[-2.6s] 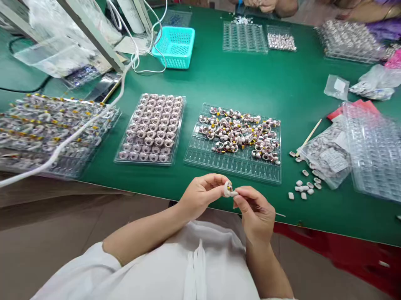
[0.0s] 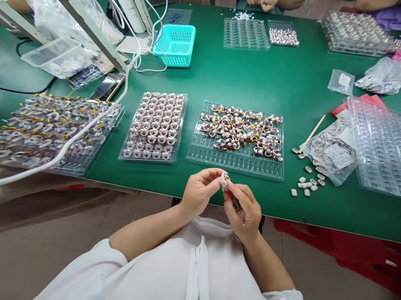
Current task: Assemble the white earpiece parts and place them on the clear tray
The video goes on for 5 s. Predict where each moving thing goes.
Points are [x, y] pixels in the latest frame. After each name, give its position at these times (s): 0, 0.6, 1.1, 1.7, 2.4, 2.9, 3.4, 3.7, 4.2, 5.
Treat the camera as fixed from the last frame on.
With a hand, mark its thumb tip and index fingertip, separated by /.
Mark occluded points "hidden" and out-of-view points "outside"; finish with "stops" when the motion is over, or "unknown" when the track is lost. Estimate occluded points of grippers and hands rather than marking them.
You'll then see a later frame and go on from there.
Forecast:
white ear-clip earpiece: [224, 181] [226, 181] [231, 185] [230, 187] [230, 187] [231, 188] [233, 191] [232, 191] [232, 190] [231, 182]
metal tweezers: [239, 209] [245, 204] [268, 200] [264, 202] [258, 199] [257, 199] [257, 198] [256, 197] [255, 197] [241, 198]
left hand: [226, 178]/[225, 177] [229, 179]/[227, 178] [234, 184]/[231, 183] [230, 186]/[231, 183] [227, 186]/[233, 182] [228, 186]/[234, 181] [229, 189]/[238, 184] [227, 189]/[238, 184] [225, 190]/[239, 183] [231, 183]/[229, 178]
right hand: [228, 195]/[227, 183] [233, 196]/[233, 185] [241, 193]/[239, 187] [236, 191]/[237, 184] [234, 189]/[235, 182] [235, 190]/[235, 184] [237, 191]/[234, 185] [236, 191]/[232, 185] [236, 192]/[234, 189] [230, 191]/[231, 178]

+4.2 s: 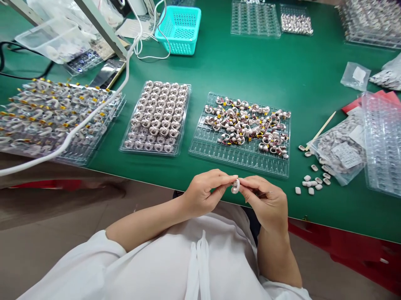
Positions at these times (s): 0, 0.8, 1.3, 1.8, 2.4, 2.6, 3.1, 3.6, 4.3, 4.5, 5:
white ear-clip earpiece: [236, 186] [235, 178] [236, 181] [237, 181] [237, 180] [237, 180] [238, 181] [238, 183] [231, 188] [231, 193] [230, 197]
metal tweezers: [259, 194] [245, 195] [246, 194] [246, 194] [247, 192] [248, 192] [250, 191] [250, 191] [251, 196] [251, 196] [249, 199]
small white earpiece cap: [237, 181] [233, 175] [234, 178] [235, 177] [235, 177] [235, 177] [235, 178] [235, 180] [232, 184] [233, 189] [232, 192]
left hand: [228, 185]/[244, 179] [235, 179]/[233, 174] [235, 182]/[234, 178] [237, 181]/[234, 177] [235, 182]/[236, 177] [235, 182]/[236, 177] [235, 182]/[235, 177] [236, 184]/[236, 179] [232, 188]/[231, 183] [233, 192]/[230, 185] [233, 195]/[230, 188]
right hand: [240, 188]/[238, 185] [233, 187]/[236, 174] [235, 184]/[236, 179] [236, 183]/[237, 178] [236, 184]/[237, 178] [237, 184]/[237, 179] [238, 185]/[237, 181] [238, 186]/[238, 185] [239, 193]/[235, 185] [237, 194]/[235, 185] [234, 196]/[231, 190]

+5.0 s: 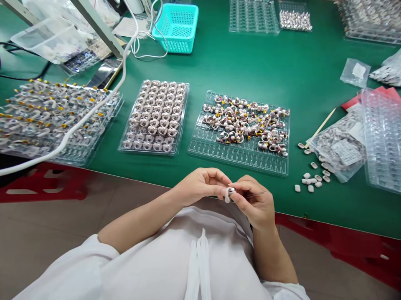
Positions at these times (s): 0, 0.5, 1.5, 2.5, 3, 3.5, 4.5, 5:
white ear-clip earpiece: [229, 195] [224, 199] [241, 201] [241, 201] [253, 187] [248, 186] [245, 189] [244, 199]
metal tweezers: [248, 197] [246, 201] [259, 215] [263, 213] [260, 187] [253, 188] [255, 186] [271, 205]
small white earpiece cap: [231, 191] [227, 195] [235, 195] [236, 194] [248, 186] [242, 185] [240, 188] [241, 191]
left hand: [232, 193]/[230, 186] [229, 199]/[227, 189] [237, 218]/[248, 182] [239, 212]/[248, 184] [241, 192]/[251, 178] [240, 190]/[250, 185] [236, 189]/[249, 186] [234, 200]/[243, 185]
right hand: [233, 194]/[230, 189] [228, 201]/[223, 197] [236, 201]/[231, 200] [234, 202]/[231, 196] [253, 185]/[240, 189] [246, 184]/[236, 190] [242, 189]/[236, 193] [238, 198]/[238, 192]

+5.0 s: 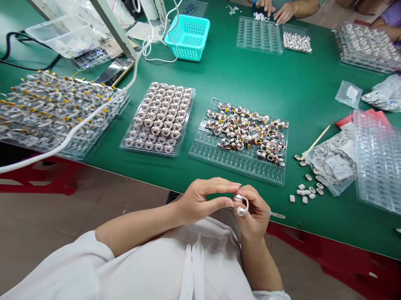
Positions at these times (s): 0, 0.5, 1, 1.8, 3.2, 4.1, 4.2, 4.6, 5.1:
white ear-clip earpiece: [242, 205] [236, 205] [231, 203] [234, 212] [228, 207] [231, 194] stops
metal tweezers: [267, 212] [257, 228] [247, 223] [250, 234] [243, 232] [255, 200] [253, 197] [247, 194] [244, 196]
small white earpiece cap: [239, 197] [237, 198] [233, 197] [231, 203] [226, 200] [233, 192] [232, 192] hidden hidden
left hand: [232, 205]/[242, 191] [232, 198]/[234, 191] [235, 197]/[231, 197] [229, 220]/[243, 194] [223, 213]/[237, 191] [231, 198]/[234, 187] [231, 198]/[234, 188] [228, 196]/[238, 190] [226, 195]/[234, 186]
right hand: [235, 203]/[236, 198] [232, 201]/[237, 194] [230, 201]/[233, 190] [228, 207]/[229, 201] [224, 205]/[222, 196] [237, 195]/[234, 193] [235, 195]/[232, 194] [234, 195]/[232, 193] [234, 196]/[231, 191]

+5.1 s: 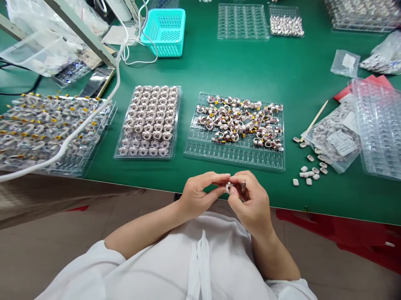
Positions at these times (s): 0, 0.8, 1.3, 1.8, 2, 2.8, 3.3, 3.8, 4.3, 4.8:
metal tweezers: [243, 187] [246, 186] [249, 180] [256, 178] [278, 173] [251, 186] [250, 180] [251, 176] [246, 205] [236, 208]
small white earpiece cap: hidden hidden [232, 180] [246, 183] [268, 180] stops
left hand: [225, 188]/[232, 178] [227, 183]/[233, 174] [229, 185]/[233, 178] [229, 184]/[230, 175] [232, 184]/[232, 177] [236, 187]/[238, 187] [236, 191]/[239, 189] [236, 189]/[238, 187] [233, 181]/[234, 179] [233, 179]/[232, 177]
right hand: [234, 189]/[229, 184] [235, 184]/[229, 178] [235, 185]/[234, 184] [250, 186]/[251, 184] [270, 181]/[272, 174] [239, 188]/[237, 189] [237, 189]/[238, 190] [235, 186]/[239, 185] [237, 194]/[237, 183] [234, 193]/[233, 183]

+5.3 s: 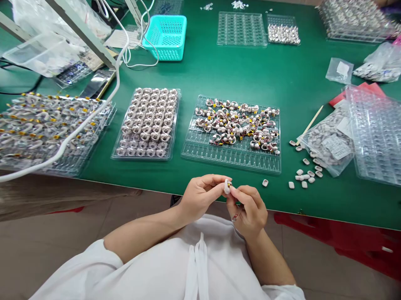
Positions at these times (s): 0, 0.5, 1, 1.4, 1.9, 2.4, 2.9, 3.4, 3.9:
white ear-clip earpiece: [227, 187] [230, 191] [234, 192] [232, 190] [235, 186] [232, 181] [241, 188] [226, 179] [226, 180]
metal tweezers: [237, 216] [247, 196] [252, 190] [250, 191] [332, 188] [315, 170] [263, 196] [236, 198] [251, 191]
small white earpiece cap: [311, 173] [311, 173] [311, 173] [311, 173] [311, 173] [311, 173] [250, 182] [230, 178] [229, 175]
left hand: [232, 185]/[231, 184] [233, 189]/[234, 187] [231, 192]/[242, 184] [232, 188]/[236, 186] [237, 184]/[238, 188] [234, 179]/[235, 182] [243, 185]/[249, 185] [228, 177]/[233, 175] [229, 178]/[231, 176]
right hand: [231, 195]/[229, 191] [235, 192]/[236, 189] [239, 189]/[238, 187] [236, 189]/[234, 188] [325, 182]/[322, 180] [313, 172]/[310, 174] [251, 186]/[251, 184] [235, 187]/[231, 181] [235, 184]/[234, 181]

